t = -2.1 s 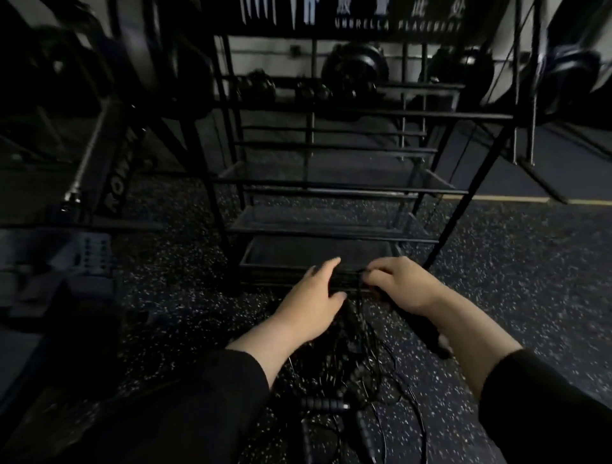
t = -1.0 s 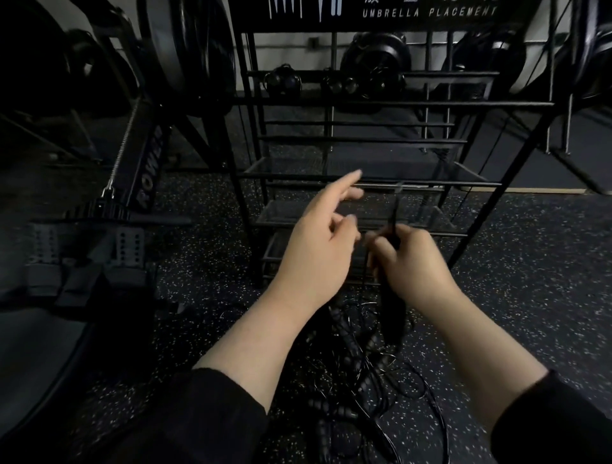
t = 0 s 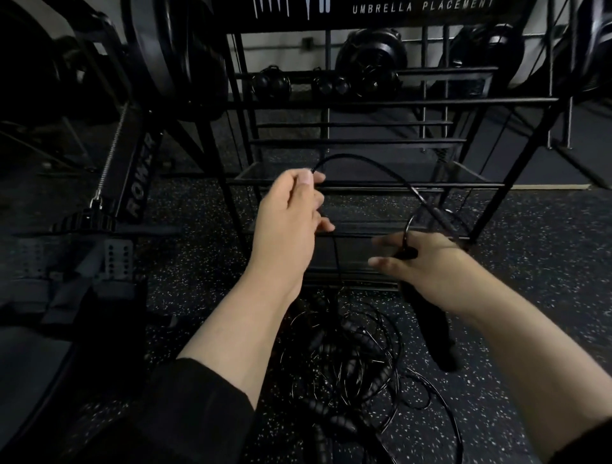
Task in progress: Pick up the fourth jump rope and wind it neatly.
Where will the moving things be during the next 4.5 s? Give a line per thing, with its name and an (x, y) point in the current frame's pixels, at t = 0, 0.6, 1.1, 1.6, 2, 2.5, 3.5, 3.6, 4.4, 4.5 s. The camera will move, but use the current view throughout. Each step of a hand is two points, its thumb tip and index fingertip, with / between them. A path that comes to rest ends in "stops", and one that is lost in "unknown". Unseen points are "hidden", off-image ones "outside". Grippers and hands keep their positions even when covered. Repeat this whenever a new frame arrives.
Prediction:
black jump rope with foam handles: (421, 301) (391, 279) (405, 263) (406, 261) (440, 285) (404, 293) (416, 252) (415, 253) (414, 304) (404, 313)
left hand: (301, 176)/(325, 185) (332, 244)/(354, 217) (342, 206)/(343, 200) (349, 266)/(360, 277) (325, 205)/(342, 203) (333, 207)/(360, 171) (356, 240)/(368, 223) (366, 267)/(374, 250) (336, 190)/(353, 199) (333, 185)/(350, 195)
right hand: (368, 258)/(374, 243) (369, 217)/(370, 239) (400, 185)/(390, 200) (401, 182)/(387, 190) (402, 224)/(404, 222) (356, 252)/(359, 250) (401, 176)/(396, 185) (408, 174)/(401, 184) (369, 255)/(366, 248) (355, 269)/(351, 260)

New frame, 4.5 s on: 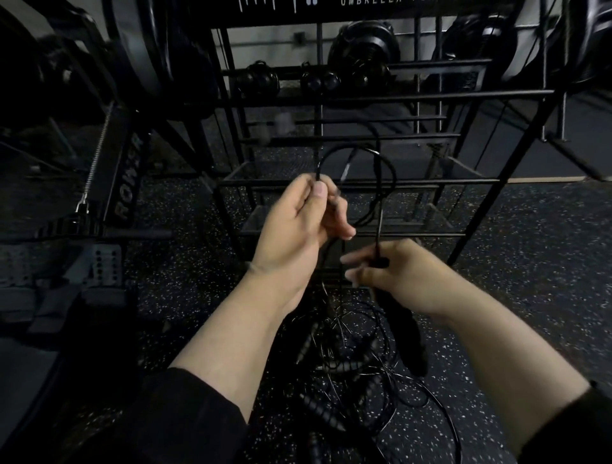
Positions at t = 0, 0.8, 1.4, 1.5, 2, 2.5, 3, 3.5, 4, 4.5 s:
black jump rope with foam handles: (398, 318) (396, 264) (409, 287) (409, 292) (386, 303) (395, 287) (408, 269) (393, 276) (343, 300) (360, 266)
left hand: (321, 186)/(338, 196) (354, 257)/(360, 248) (333, 224)/(348, 241) (308, 210)/(330, 219) (284, 179)/(312, 178) (307, 213)/(327, 227) (335, 242)/(347, 247) (269, 204)/(293, 207) (273, 216)/(294, 213) (337, 214)/(361, 235)
right hand: (347, 272)/(343, 263) (379, 187)/(377, 210) (370, 222)/(370, 218) (369, 234)/(366, 234) (338, 245)/(337, 239) (364, 209)/(357, 226) (375, 190)/(367, 191) (383, 224)/(382, 203) (322, 234)/(309, 224) (337, 238)/(346, 227)

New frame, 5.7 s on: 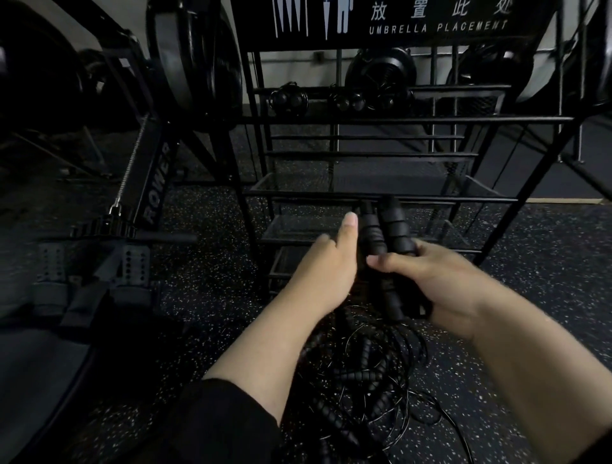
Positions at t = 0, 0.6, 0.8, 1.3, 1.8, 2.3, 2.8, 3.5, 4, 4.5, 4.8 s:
black jump rope with foam handles: (390, 256) (489, 210) (524, 180) (484, 207) (393, 274) (359, 277) (369, 284) (371, 293) (403, 254) (391, 261) (392, 293)
left hand: (352, 211)/(355, 232) (350, 235)/(353, 252) (326, 265)/(326, 280) (285, 190)/(282, 179) (330, 206)/(346, 193) (315, 201)/(316, 222) (336, 205)/(338, 220) (329, 203)/(334, 233) (348, 236)/(369, 227) (356, 263)/(342, 280) (370, 292)/(352, 303)
right hand: (368, 265)/(364, 256) (470, 236)/(465, 211) (489, 192)/(500, 179) (450, 219)/(463, 204) (372, 298)/(371, 271) (348, 293)/(335, 284) (355, 292)/(347, 293) (366, 316)/(346, 304) (390, 270)/(372, 250) (390, 284)/(395, 277) (398, 315)/(392, 296)

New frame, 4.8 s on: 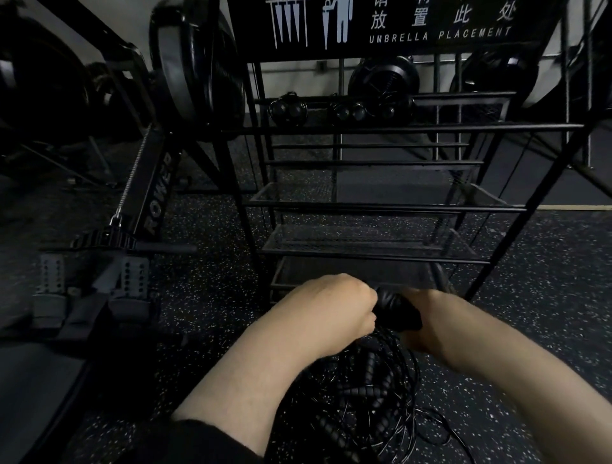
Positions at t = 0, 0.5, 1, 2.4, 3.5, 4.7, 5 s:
black jump rope with foam handles: (395, 311) (394, 359) (389, 315) (378, 349) (410, 277) (433, 268) (413, 263)
left hand: (371, 310)/(352, 323) (383, 362)/(366, 327) (381, 282)/(383, 292) (401, 299)/(384, 306) (346, 266)/(359, 278) (353, 253)/(361, 248) (354, 252)/(367, 256)
right hand: (402, 334)/(395, 313) (407, 392)/(401, 373) (410, 363)/(391, 338) (412, 381)/(400, 366) (410, 298)/(403, 278) (441, 289)/(420, 280) (410, 284)/(396, 260)

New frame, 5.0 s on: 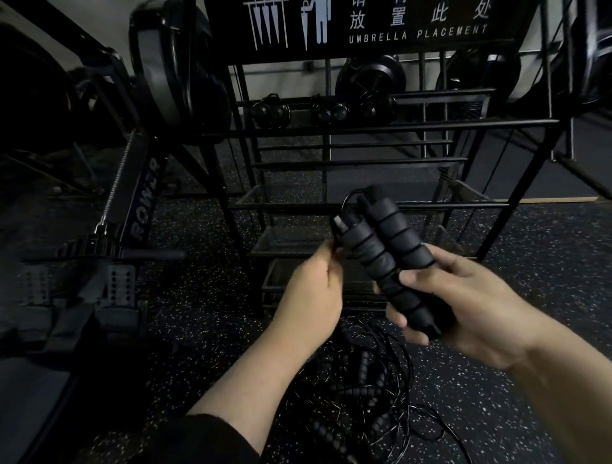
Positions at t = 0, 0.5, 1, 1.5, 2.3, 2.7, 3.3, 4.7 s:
black jump rope with foam handles: (394, 262) (382, 316) (364, 351) (350, 341) (393, 265) (383, 337) (377, 334) (379, 341)
left hand: (337, 253)/(350, 256) (365, 313)/(354, 315) (367, 321)/(357, 314) (352, 312)/(349, 307) (348, 290)/(345, 307) (352, 309)/(345, 304) (383, 269)/(369, 295) (366, 338)/(355, 321)
right hand: (389, 284)/(375, 261) (391, 333)/(377, 318) (401, 373)/(383, 369) (371, 368)/(326, 287) (408, 285)/(391, 232) (404, 353)/(353, 311) (410, 363)/(364, 298) (403, 361)/(376, 329)

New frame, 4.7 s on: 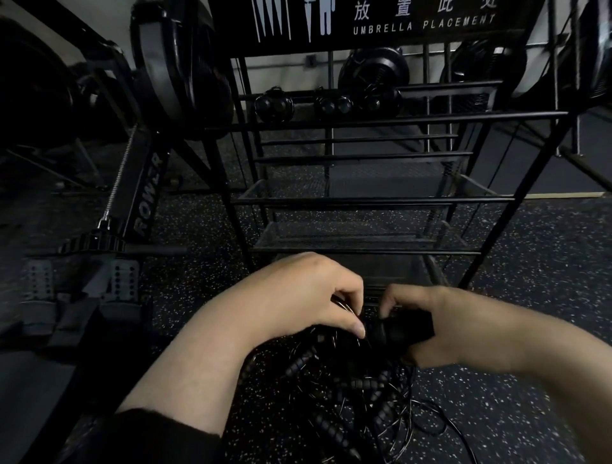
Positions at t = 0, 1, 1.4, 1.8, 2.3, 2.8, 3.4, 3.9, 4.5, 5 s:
black jump rope with foam handles: (384, 335) (394, 264) (399, 250) (403, 246) (389, 250) (371, 272) (354, 345) (345, 351) (384, 254) (388, 255)
left hand: (371, 332)/(360, 314) (387, 269)/(395, 292) (373, 263)/(393, 277) (373, 262)/(385, 278) (392, 276)/(392, 293) (377, 302)/(368, 314) (382, 319)/(362, 311) (362, 301)/(353, 294) (363, 278)/(369, 284) (370, 276)/(367, 289)
right hand: (409, 355)/(381, 323) (408, 274)/(392, 236) (409, 257)/(401, 227) (414, 253)/(411, 224) (397, 268)/(396, 232) (379, 306)/(370, 244) (353, 363)/(356, 338) (375, 369)/(385, 317) (408, 265)/(399, 234) (412, 256)/(399, 230)

